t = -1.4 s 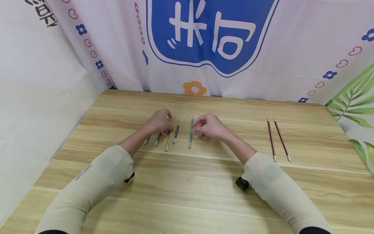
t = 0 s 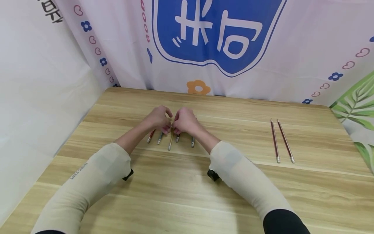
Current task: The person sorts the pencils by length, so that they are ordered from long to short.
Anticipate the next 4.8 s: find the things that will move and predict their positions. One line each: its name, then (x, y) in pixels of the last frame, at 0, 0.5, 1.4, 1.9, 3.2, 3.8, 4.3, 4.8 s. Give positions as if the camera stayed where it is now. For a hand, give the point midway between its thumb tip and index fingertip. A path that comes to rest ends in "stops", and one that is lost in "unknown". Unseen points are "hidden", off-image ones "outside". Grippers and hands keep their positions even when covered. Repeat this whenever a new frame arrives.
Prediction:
yellow pencil: (172, 133) (172, 133) (172, 133) (178, 127) (201, 129) (208, 129) (217, 130) (225, 131)
left hand: (166, 121) (165, 120) (163, 117) (164, 115) (181, 119) (186, 121) (190, 122) (191, 123)
right hand: (168, 125) (167, 127) (168, 127) (174, 125) (194, 122) (201, 122) (210, 123) (218, 124)

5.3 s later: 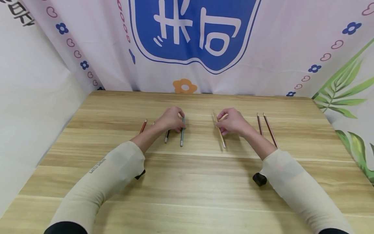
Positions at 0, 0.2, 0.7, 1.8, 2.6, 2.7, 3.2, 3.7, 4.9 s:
yellow pencil: (219, 129) (223, 129) (229, 130) (238, 129) (244, 131) (244, 130) (245, 131) (244, 130) (248, 131)
longer teal pencil: (182, 131) (182, 131) (182, 131) (183, 131) (188, 132) (188, 132) (192, 132) (193, 132) (211, 133)
left hand: (180, 123) (180, 122) (180, 122) (182, 122) (188, 123) (189, 123) (192, 123) (194, 124) (210, 124)
right hand: (212, 123) (215, 123) (222, 123) (231, 123) (237, 124) (237, 125) (237, 125) (237, 125) (240, 126)

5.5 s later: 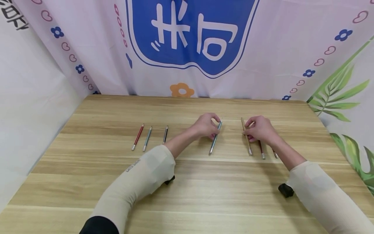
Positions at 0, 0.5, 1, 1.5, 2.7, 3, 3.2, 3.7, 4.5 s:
longer teal pencil: (216, 138) (219, 138) (226, 136) (229, 137) (234, 136) (234, 136) (236, 136) stops
left hand: (214, 128) (218, 128) (223, 127) (226, 127) (231, 126) (231, 127) stops

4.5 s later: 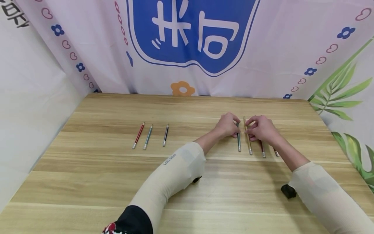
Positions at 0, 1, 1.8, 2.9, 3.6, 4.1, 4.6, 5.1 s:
yellow pencil: (247, 135) (247, 136) (243, 138) (242, 145) stops
left hand: (235, 127) (234, 127) (224, 128) (203, 127) (189, 121) (175, 114) (161, 113) (149, 116)
right hand: (240, 129) (240, 129) (239, 128) (235, 129) (228, 130) (222, 130) (210, 131) (197, 130)

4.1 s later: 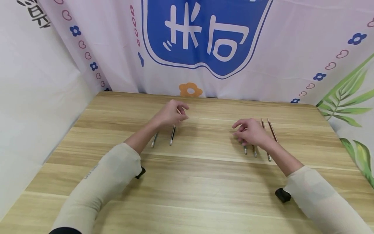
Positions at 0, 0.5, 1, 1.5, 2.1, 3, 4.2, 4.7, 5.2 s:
left hand: (183, 114) (170, 113) (158, 115) (151, 117) (143, 118) (140, 120) (137, 120) stops
right hand: (228, 132) (216, 132) (204, 130) (191, 129) (174, 128) (152, 125) (141, 127) (140, 130) (138, 134)

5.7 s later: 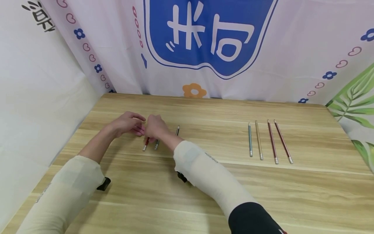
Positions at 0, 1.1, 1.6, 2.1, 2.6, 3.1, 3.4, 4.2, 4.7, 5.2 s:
short red pencil: (147, 140) (150, 142) (151, 140) (157, 139) (164, 132) (173, 129) (176, 129) (188, 128) (198, 127) (211, 126)
left hand: (138, 122) (138, 121) (139, 121) (143, 119) (150, 117) (158, 117) (162, 117) (162, 120) (159, 129) (160, 131)
right hand: (143, 131) (142, 129) (142, 130) (148, 127) (155, 125) (164, 123) (168, 122) (180, 122) (191, 121) (204, 119)

